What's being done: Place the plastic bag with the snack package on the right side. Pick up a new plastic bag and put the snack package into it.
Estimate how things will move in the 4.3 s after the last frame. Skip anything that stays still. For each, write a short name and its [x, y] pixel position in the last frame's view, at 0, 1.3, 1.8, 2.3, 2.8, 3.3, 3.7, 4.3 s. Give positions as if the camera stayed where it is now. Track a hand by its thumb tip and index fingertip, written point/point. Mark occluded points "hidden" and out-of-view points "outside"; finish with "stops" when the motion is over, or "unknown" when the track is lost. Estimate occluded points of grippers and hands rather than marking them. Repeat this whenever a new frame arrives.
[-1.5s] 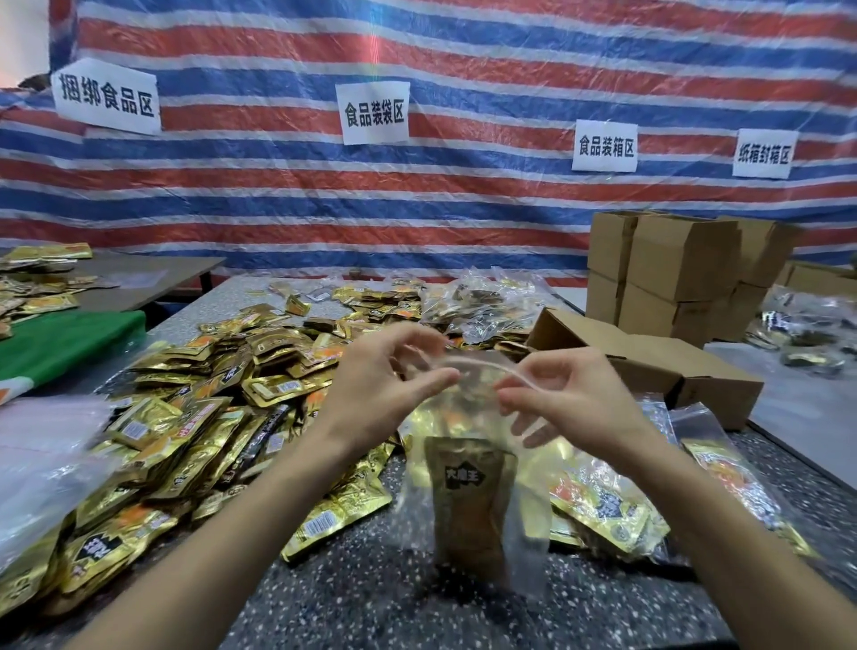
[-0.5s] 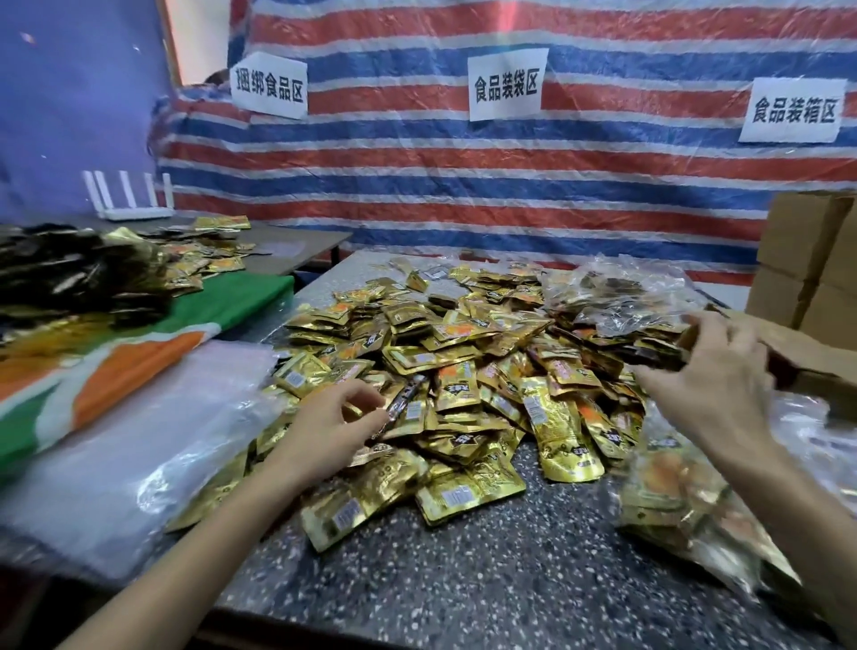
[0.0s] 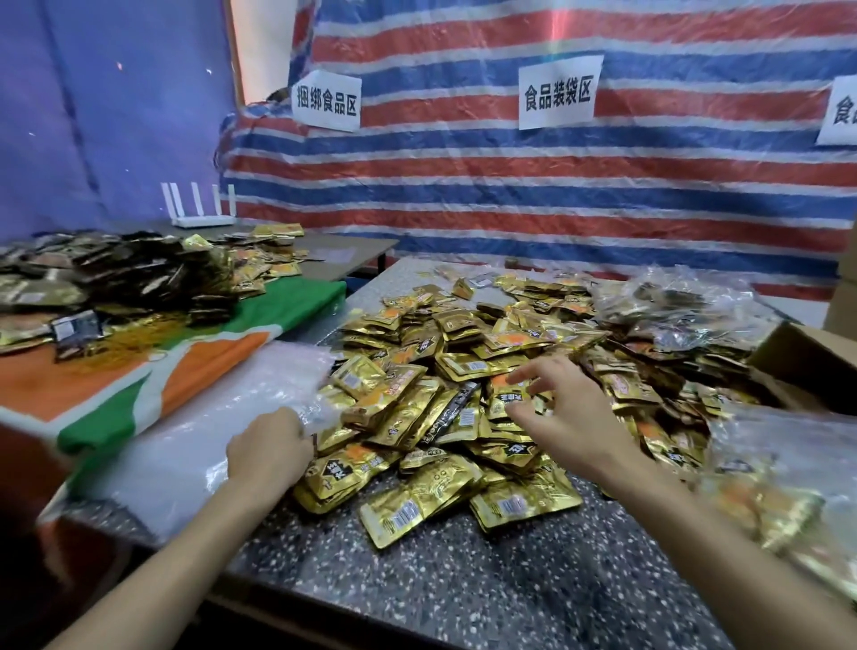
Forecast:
clear zip bag: [228, 429] [633, 459] hidden [651, 508] [621, 432] [564, 484] [578, 509] [564, 524]
left hand: [297, 439]/[292, 452] [442, 399]/[438, 403] [561, 441]/[540, 432] [495, 431]/[493, 420] [495, 416]/[485, 416] [456, 407]/[454, 409] [406, 432]/[467, 395] [432, 408]/[417, 418]
right hand: [503, 403]/[503, 384] [600, 435]/[587, 440] [528, 423]/[529, 437] [592, 414]/[599, 413] [578, 409]/[591, 402] [536, 468]/[526, 472] [550, 491]/[523, 476] [523, 515]/[524, 471]

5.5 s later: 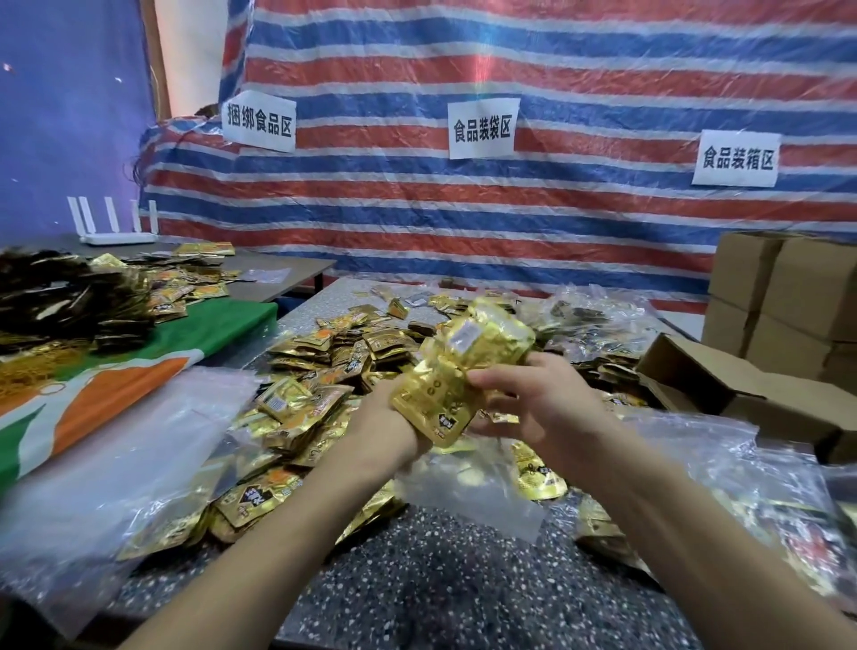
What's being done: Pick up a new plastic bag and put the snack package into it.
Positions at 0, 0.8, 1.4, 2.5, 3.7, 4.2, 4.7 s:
clear zip bag: [469, 482] [463, 449] [448, 443] [458, 453] [463, 456] [461, 451] [470, 438]
bundle of gold snack packets: [462, 369] [463, 461] [448, 475] [454, 484] [468, 487] [463, 485] [479, 484]
bundle of gold snack packets: [533, 466] [533, 466] [533, 466] [522, 456] [514, 360] [499, 402] [516, 388]
left hand: [428, 427]/[422, 418] [433, 369]/[433, 387] [418, 337]/[420, 365] [435, 349]/[440, 372] [439, 343]/[447, 368] [451, 336]/[457, 356] [448, 327]/[456, 346]
right hand: [463, 382]/[466, 374] [469, 420]/[469, 372] [508, 418]/[487, 381] [513, 465]/[532, 446] [492, 385]/[498, 345] [484, 397]/[485, 376] [506, 391]/[509, 363]

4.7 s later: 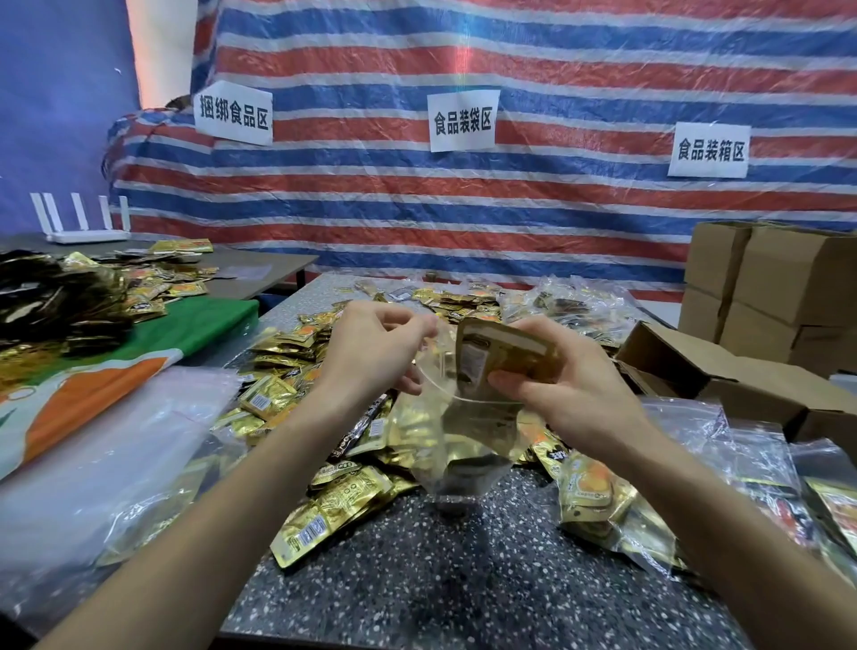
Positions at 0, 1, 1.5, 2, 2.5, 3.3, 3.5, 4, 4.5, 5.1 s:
clear zip bag: [455, 429] [461, 413] [495, 425] [497, 422] [474, 455] [470, 458] [476, 460] [495, 444] [486, 453] [487, 448]
bundle of gold snack packets: [462, 472] [448, 466] [513, 482] [521, 473] [486, 496] [477, 495] [477, 498] [498, 498] [485, 501] [486, 500]
bundle of gold snack packets: [495, 375] [475, 426] [495, 449] [503, 443] [480, 466] [474, 466] [474, 468] [486, 469] stops
left hand: [430, 319]/[439, 338] [428, 309]/[420, 348] [443, 359]/[438, 353] [440, 339]/[445, 349] [460, 360]/[461, 360] [473, 334]/[474, 335] [474, 340]/[474, 341] [468, 335]/[471, 337] [460, 348]/[464, 347] [452, 338]/[456, 341]
right hand: [489, 381]/[491, 353] [509, 395]/[505, 354] [538, 358]/[540, 341] [547, 352]/[552, 340] [465, 349]/[460, 321] [469, 344]/[473, 341] [468, 349]/[473, 345] [463, 349]/[472, 346] [458, 360]/[467, 360] [454, 348]/[469, 358]

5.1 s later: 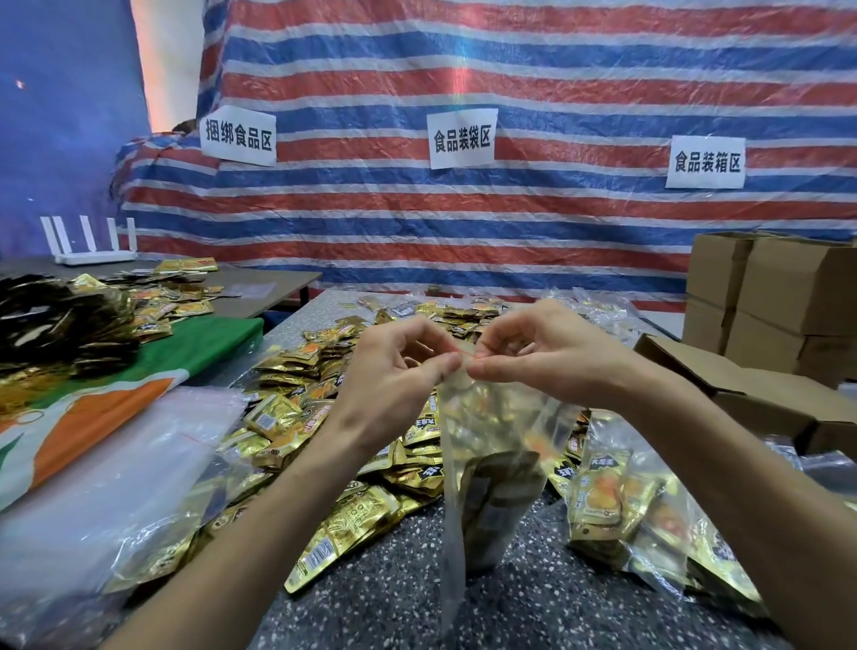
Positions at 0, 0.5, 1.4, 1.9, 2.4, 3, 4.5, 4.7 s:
clear zip bag: [495, 469] [488, 461] [471, 458] [465, 463] [436, 469] [435, 459] [469, 475] [470, 472]
bundle of gold snack packets: [495, 523] [485, 523] [476, 519] [477, 519] [462, 520] [444, 504] [496, 516] [495, 516]
bundle of gold snack packets: [490, 493] [488, 488] [474, 483] [471, 484] [444, 485] [435, 476] [486, 483] [484, 486]
left hand: [458, 358]/[461, 361] [428, 354]/[431, 358] [416, 359]/[416, 361] [403, 364]/[403, 365] [393, 362]/[398, 361] [400, 344]/[408, 344] [522, 395]/[517, 401] [517, 398]/[513, 396]
right hand: [460, 368]/[475, 378] [504, 383]/[507, 390] [530, 401]/[527, 401] [540, 404]/[525, 398] [506, 412]/[506, 374] [486, 389]/[493, 360] [527, 395]/[549, 366] [529, 395]/[555, 366]

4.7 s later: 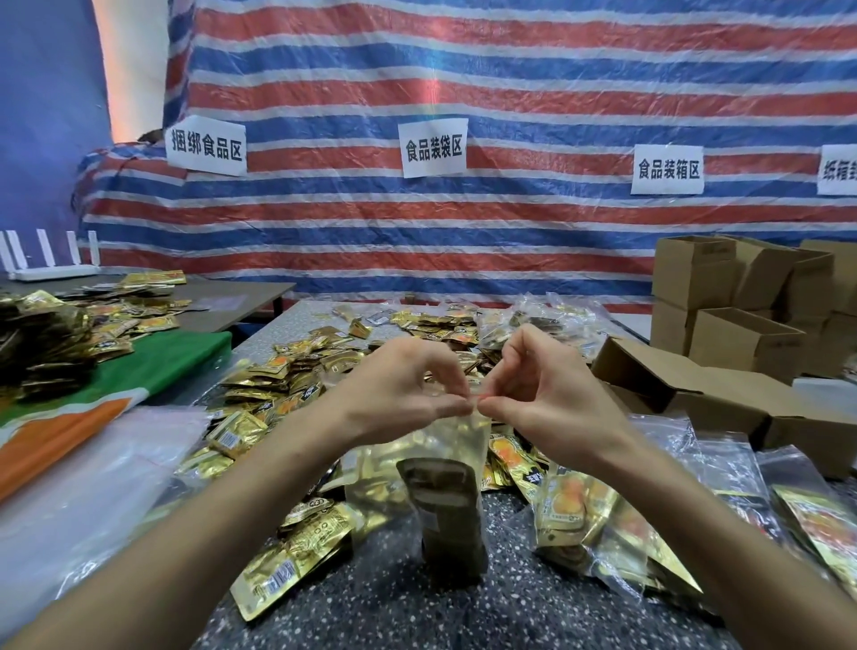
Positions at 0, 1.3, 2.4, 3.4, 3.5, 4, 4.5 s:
clear zip bag: [426, 485] [428, 478] [426, 479] [431, 488] [433, 486] [432, 470] [462, 469]
bundle of gold snack packets: [441, 499] [446, 495] [447, 495] [438, 507] [443, 505] [453, 503] [459, 493]
left hand: [474, 407]/[469, 406] [400, 405]/[396, 398] [351, 400]/[349, 397] [390, 398]/[381, 399] [395, 392]/[389, 395] [389, 379]/[388, 379] [391, 372]/[393, 373]
right hand: [486, 404]/[508, 375] [502, 406]/[530, 377] [512, 409]/[518, 379] [389, 395]/[398, 401] [401, 392]/[411, 399] [474, 408]/[482, 418] [540, 419]/[548, 433]

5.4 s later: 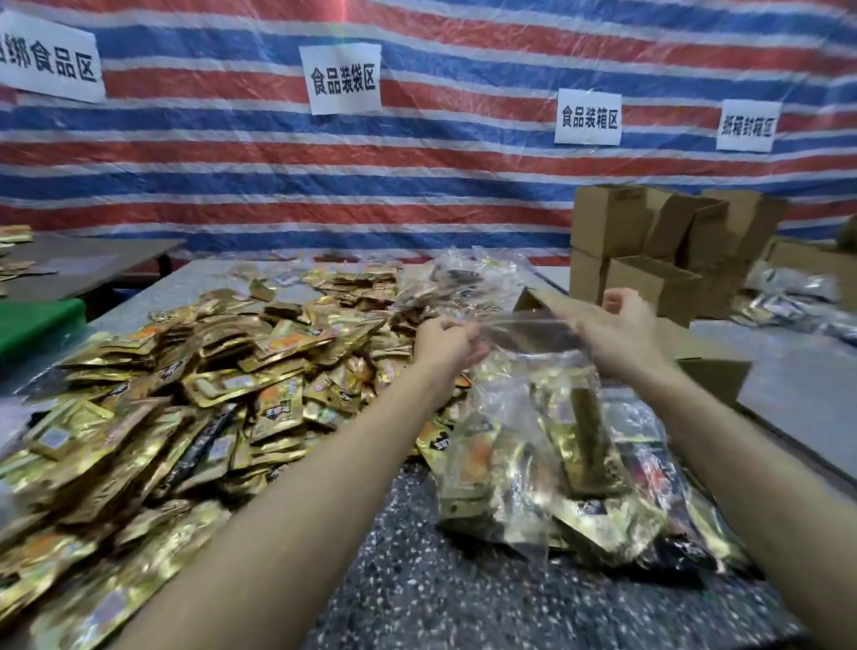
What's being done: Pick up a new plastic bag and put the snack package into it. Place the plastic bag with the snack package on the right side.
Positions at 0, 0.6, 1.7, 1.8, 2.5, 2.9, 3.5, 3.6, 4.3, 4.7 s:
clear zip bag: [556, 409] [534, 432] stops
bundle of gold snack packets: [585, 449] [565, 455] stops
bundle of gold snack packets: [576, 422] [559, 446] stops
clear zip bag: outside outside outside [86, 395] [262, 503] [302, 512] [296, 503] [291, 503] [271, 464] [283, 494]
left hand: [474, 340]/[478, 338] [318, 391]/[326, 374] outside outside/[16, 353] [237, 442]/[262, 418] [246, 475]/[241, 470] [209, 432]/[235, 425] [225, 418]/[242, 416] [181, 402]/[222, 379] [187, 426]/[234, 406]
right hand: [573, 327]/[590, 307] [398, 391]/[400, 365] [173, 383]/[190, 441] [182, 359]/[163, 441] [223, 440]/[260, 472] [245, 462]/[272, 495] [278, 462]/[303, 338] [275, 437]/[275, 342] [334, 410]/[295, 380] [286, 322]/[269, 339]

